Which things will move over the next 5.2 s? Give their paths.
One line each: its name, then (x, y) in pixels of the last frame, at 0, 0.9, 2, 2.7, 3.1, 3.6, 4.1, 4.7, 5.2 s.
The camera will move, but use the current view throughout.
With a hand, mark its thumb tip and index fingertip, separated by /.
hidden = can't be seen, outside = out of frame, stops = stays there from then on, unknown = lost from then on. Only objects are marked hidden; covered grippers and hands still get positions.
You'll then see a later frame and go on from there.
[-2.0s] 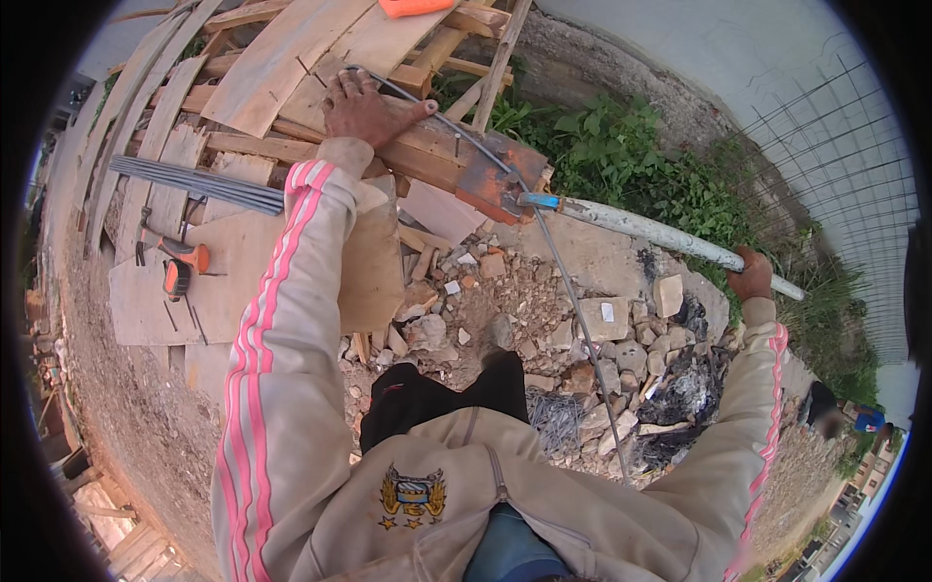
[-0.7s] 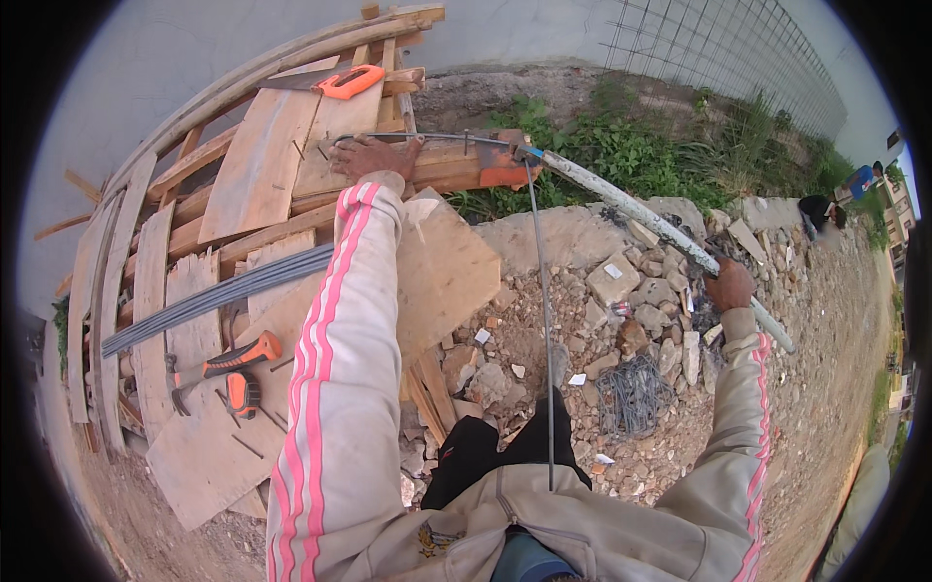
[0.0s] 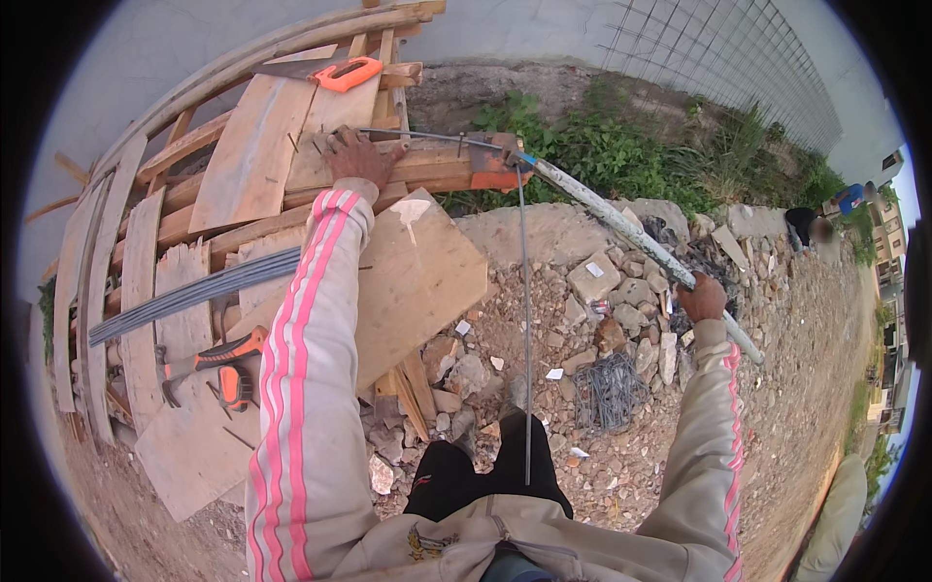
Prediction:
thin steel rebar rod: (523, 204) (523, 204) (522, 210) (510, 206) (511, 199) (499, 199) (538, 144) (526, 150) (506, 150)
white pipe rebar bender with blue head: (648, 244) (640, 247) (635, 261) (617, 279) (625, 266) (530, 297) (576, 273) (648, 190) (593, 147)
left hand: (403, 145)/(355, 133) (404, 153)/(357, 133) (408, 155)/(358, 133) (408, 156)/(358, 132) (403, 156)/(356, 131) (377, 137)/(361, 128) (349, 106)/(327, 101) (373, 272)/(364, 277) (412, 310)/(400, 311)
right hand: (680, 284)/(691, 278) (671, 290)/(682, 284) (665, 311)/(676, 305) (641, 342)/(652, 340) (657, 328)/(665, 316) (498, 354)/(498, 352) (522, 332)/(525, 322) (640, 242)/(649, 252) (621, 200)/(632, 204)

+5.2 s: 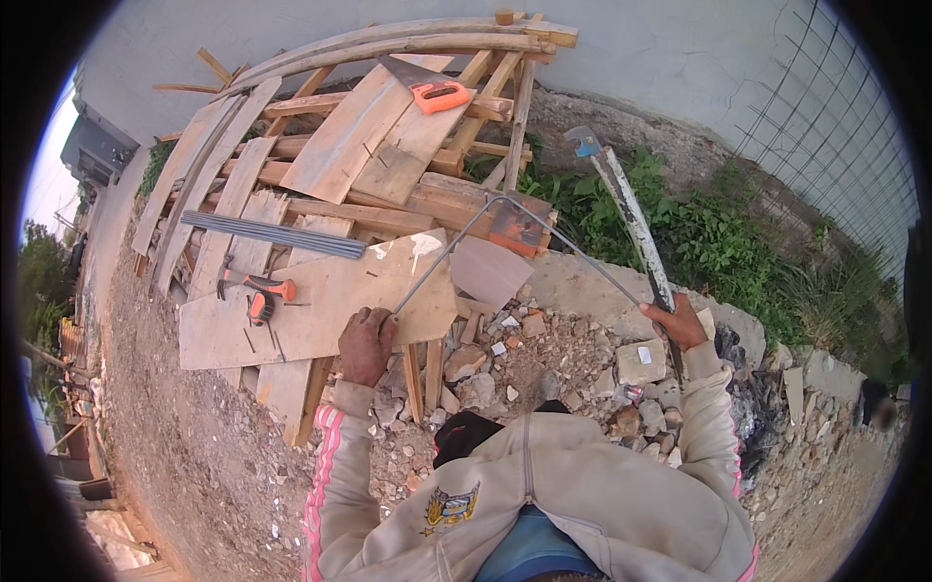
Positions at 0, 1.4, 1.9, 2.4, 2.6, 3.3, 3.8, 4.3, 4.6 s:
thin steel rebar rod: (533, 217) (541, 229) (541, 229) (536, 229) (537, 228) (544, 229) (532, 237) (552, 219) (553, 223)
white pipe rebar bender with blue head: (641, 240) (649, 242) (660, 228) (644, 212) (646, 216) (667, 283) (660, 322) (658, 333) (656, 351)
left hand: (394, 320)/(387, 316) (491, 216)/(483, 214) (492, 215)/(485, 212) (491, 219)/(484, 214) (491, 218)/(483, 213) (493, 209)/(482, 210) (496, 200)/(482, 192) (461, 430)/(420, 361) (454, 426)/(424, 363)
right hand: (644, 306)/(657, 315) (686, 282)/(694, 266) (683, 233)/(685, 220) (670, 206)/(672, 196) (674, 215)/(674, 202) (679, 305)/(688, 289) (657, 340)/(672, 330) (656, 353)/(675, 342) (646, 364)/(665, 357)

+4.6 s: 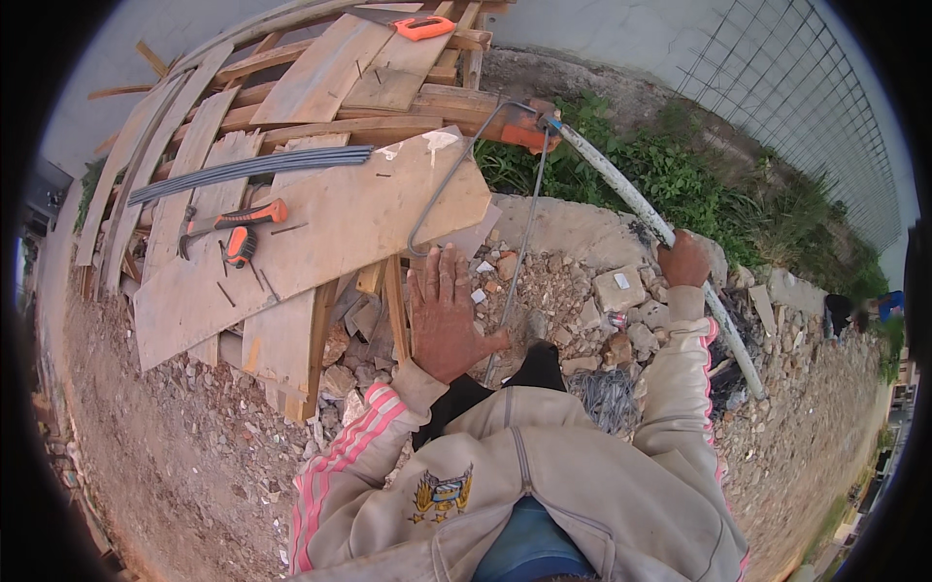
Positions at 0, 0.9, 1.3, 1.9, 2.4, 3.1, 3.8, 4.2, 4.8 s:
thin steel rebar rod: (548, 128) (538, 136) (540, 132) (533, 133) (537, 125) (582, 125) (621, 9) (615, 22) (620, 68)
white pipe rebar bender with blue head: (664, 231) (646, 251) (649, 248) (634, 254) (639, 244) (655, 91) outside outside outside
left hand: (501, 332)/(458, 259) (443, 307)/(428, 250) (442, 280)/(431, 247) (432, 272)/(429, 251) (442, 298)/(432, 247) (509, 145)/(510, 124) (578, 14)/(565, 29) (616, 35)/(595, 42) (538, 16)/(535, 30)
right hand: (659, 245)/(674, 236) (631, 251)/(654, 256) (632, 245)/(656, 251) (616, 249)/(641, 259) (631, 262)/(649, 260) (589, 187)/(596, 157) outside outside outside

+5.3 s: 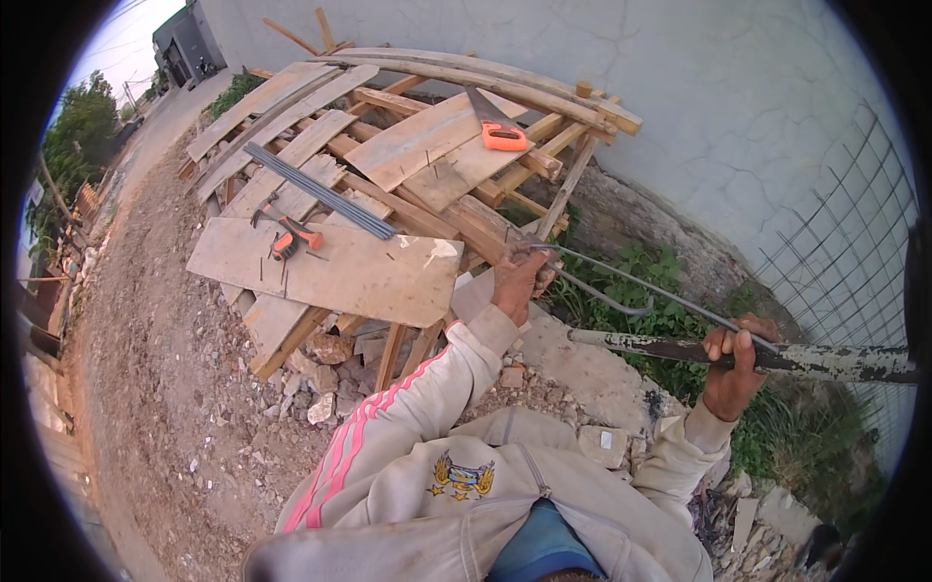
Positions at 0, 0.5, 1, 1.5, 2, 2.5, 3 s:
thin steel rebar rod: (561, 252) (462, 191) (459, 179) (458, 177) (460, 187) stops
white pipe rebar bender with blue head: (779, 358) (654, 296) (593, 290) (601, 288) (645, 322) (646, 306) (639, 279)
left hand: (545, 252)/(534, 245) (455, 222)/(443, 210) (452, 216)/(437, 206) (488, 215)/(459, 185) (490, 219)/(453, 181) unknown
right hand: (742, 334)/(745, 326) (607, 310)/(608, 316) (577, 313)/(580, 324) (575, 314)/(578, 330) (646, 362)/(657, 353) (657, 318)/(664, 310) (656, 281)/(658, 273)

